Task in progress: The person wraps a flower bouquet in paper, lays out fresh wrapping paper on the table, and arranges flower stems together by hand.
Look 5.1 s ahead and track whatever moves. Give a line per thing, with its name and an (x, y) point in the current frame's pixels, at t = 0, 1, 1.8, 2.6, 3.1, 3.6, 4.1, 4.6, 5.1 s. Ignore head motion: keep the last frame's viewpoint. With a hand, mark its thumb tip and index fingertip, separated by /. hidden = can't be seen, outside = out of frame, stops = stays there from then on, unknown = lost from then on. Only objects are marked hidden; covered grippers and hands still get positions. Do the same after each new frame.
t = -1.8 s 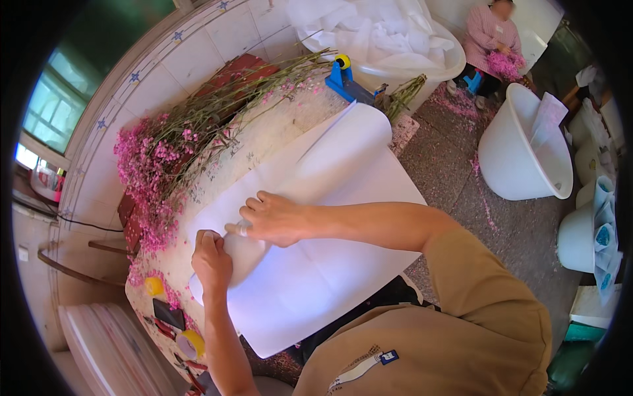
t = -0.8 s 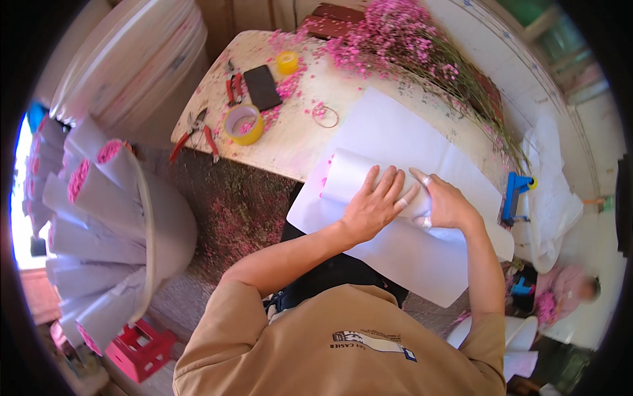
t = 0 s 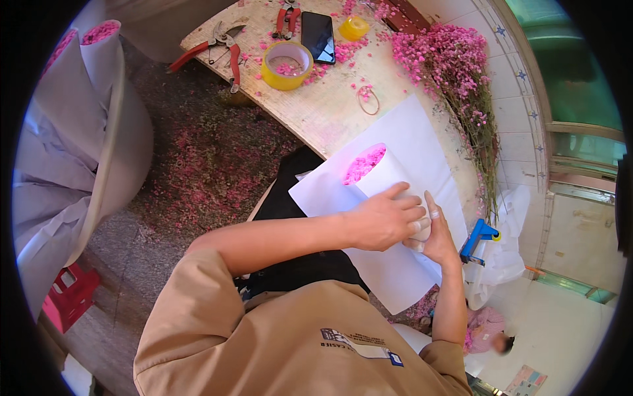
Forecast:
pink bouquet wrapped in white paper: (405, 203) (411, 215) (407, 212) (408, 210) (405, 213) (428, 227) (426, 234) (427, 230) (431, 231)
left hand: (406, 233)/(423, 225) (346, 187)/(349, 184) (406, 234)/(432, 215) (412, 232)/(433, 209) (401, 226)/(426, 209) (375, 228)/(420, 206) (372, 224)/(421, 206) (373, 221)/(420, 203) (377, 222)/(428, 207)
right hand: (406, 244)/(430, 193) (407, 248)/(428, 197) (403, 240)/(427, 193) (410, 242)/(425, 191) (408, 241)/(422, 192) (453, 229)/(464, 209) (487, 252)/(484, 255) (467, 262)/(465, 267) (421, 224)/(409, 237)

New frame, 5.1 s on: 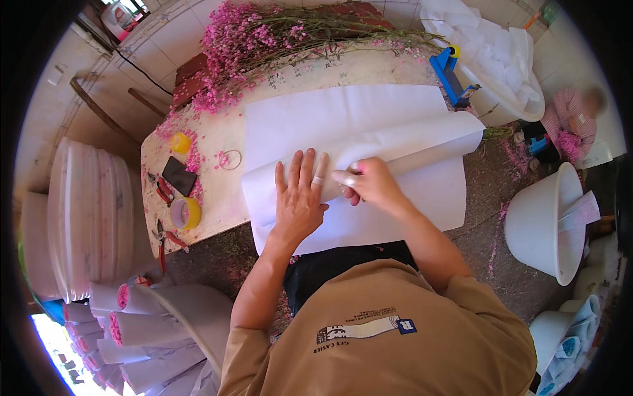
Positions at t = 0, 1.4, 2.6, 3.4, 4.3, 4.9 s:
pink bouquet wrapped in white paper: (361, 158) (381, 153) (338, 167) (366, 159) (362, 140) (375, 156)
left hand: (325, 205)/(325, 156) (314, 168)/(307, 149) (253, 196)/(259, 199) (351, 178)/(348, 140) (358, 145)/(363, 116) (411, 178)/(418, 137)
right hand: (336, 174)/(348, 189) (471, 100)/(471, 106) (267, 193)/(279, 170) (388, 162)/(369, 140) (405, 141)/(394, 119) (432, 159)/(431, 135)

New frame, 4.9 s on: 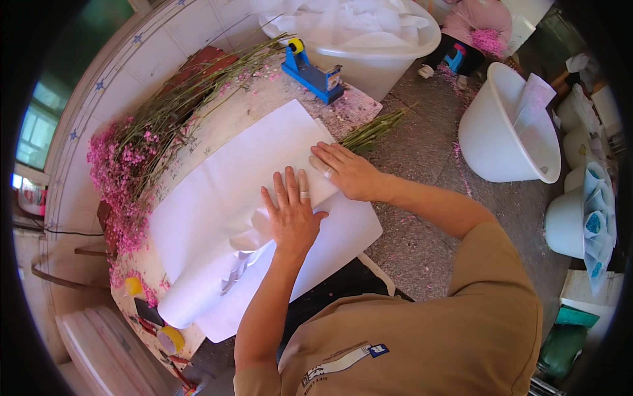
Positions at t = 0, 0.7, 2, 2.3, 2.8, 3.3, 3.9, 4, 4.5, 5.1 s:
pink bouquet wrapped in white paper: (272, 218) (237, 203) (268, 141) (287, 128) (266, 154) (258, 186) (262, 183) (257, 193) (265, 229) (274, 225)
left hand: (322, 212)/(301, 172) (270, 176)/(290, 149) (317, 133)/(317, 116) (332, 133)/(339, 121) (340, 135)/(337, 116) (329, 143)/(330, 109) (325, 170)/(319, 116) (360, 155)/(358, 82) (447, 122)/(449, 88) (434, 127)/(449, 93)
right hand: (333, 178)/(316, 157) (313, 171)/(289, 134) (357, 111)/(357, 109) (354, 103)/(350, 105) (340, 83)/(343, 87) (366, 97)/(370, 87) (441, 79)/(432, 76) (458, 76)/(448, 69) (520, 118)/(526, 107) (493, 103)/(501, 114)

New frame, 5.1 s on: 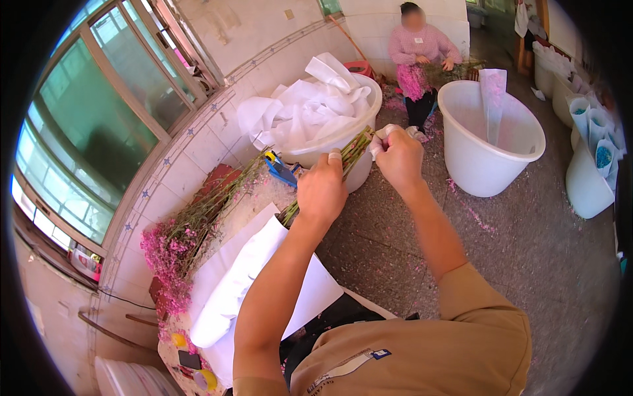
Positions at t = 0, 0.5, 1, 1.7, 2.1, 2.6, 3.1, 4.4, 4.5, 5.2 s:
pink bouquet wrapped in white paper: (252, 259) (246, 268) (243, 268) (256, 267) (247, 255) (249, 261) (256, 257) (260, 290) (266, 293) (332, 306)
thin rubber band: (371, 139) (399, 123) (394, 155) (370, 183) (378, 164) (372, 175) (382, 168) hidden hidden hidden
left hand: (338, 180)/(336, 155) (342, 195)/(339, 177) (348, 203)/(340, 180) (361, 202)/(352, 187) (345, 180)/(335, 167) (349, 193)/(344, 174) (359, 189)/(351, 176) (267, 317)/(266, 295) (277, 315)/(273, 292) (344, 328)/(334, 303)
right hand: (376, 139)/(386, 142) (411, 121)/(412, 119) (404, 151)/(405, 151) (362, 230)/(358, 219) (398, 203)/(398, 202) (389, 147)/(380, 149) (397, 164)/(394, 153) (320, 302)/(287, 267) (325, 304)/(291, 265) (346, 327)/(332, 274)

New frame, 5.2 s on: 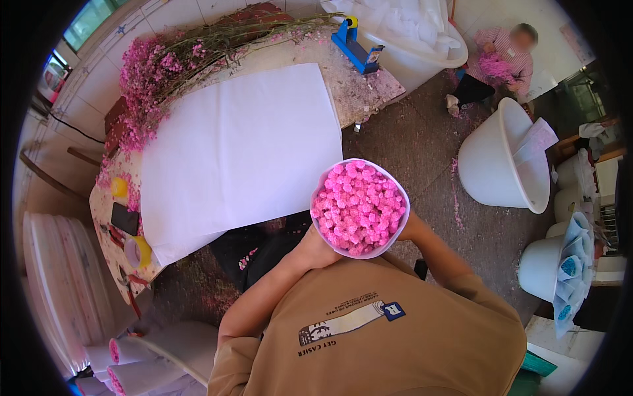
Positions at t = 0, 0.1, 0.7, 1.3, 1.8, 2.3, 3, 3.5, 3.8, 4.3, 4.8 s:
pink bouquet wrapped in white paper: (359, 210) (356, 206) (342, 217) (333, 213) (336, 210) (310, 160) (56, 289) hidden hidden outside hidden
left hand: (363, 242)/(366, 208) (360, 242)/(358, 197) (323, 232)/(333, 215) (327, 220)/(333, 212) (269, 272)/(270, 253) (326, 238)/(313, 192) unknown
right hand: (364, 241)/(370, 174) (363, 240)/(368, 174) (347, 236)/(343, 187) (350, 234)/(350, 181) (357, 237)/(359, 180) (325, 202)/(300, 123) (311, 73)/(297, 55) (286, 119)/(273, 108) (275, 128)/(260, 118) (322, 165)/(323, 164) (356, 163)/(352, 165)

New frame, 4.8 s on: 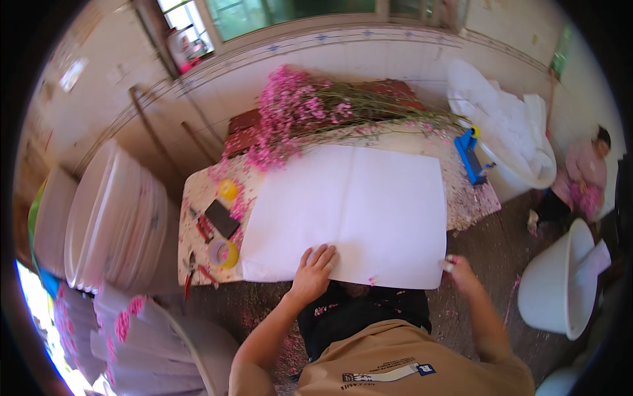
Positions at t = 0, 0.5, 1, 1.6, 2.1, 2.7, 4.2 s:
white wrapping paper sheets: (346, 216) (354, 218) (352, 218) (362, 205) (358, 208) (353, 205) (353, 205)
left hand: (324, 276)/(335, 256) (352, 278)/(360, 259) (351, 284)/(366, 262) (358, 264)/(371, 240) (351, 275)/(369, 253) (363, 261)/(360, 231) (325, 216)/(324, 201)
right hand: (442, 261)/(438, 262) (451, 226)/(451, 227) (454, 227)/(456, 227) (470, 225)/(460, 220) (456, 228)/(453, 226) (495, 214)/(490, 214) outside

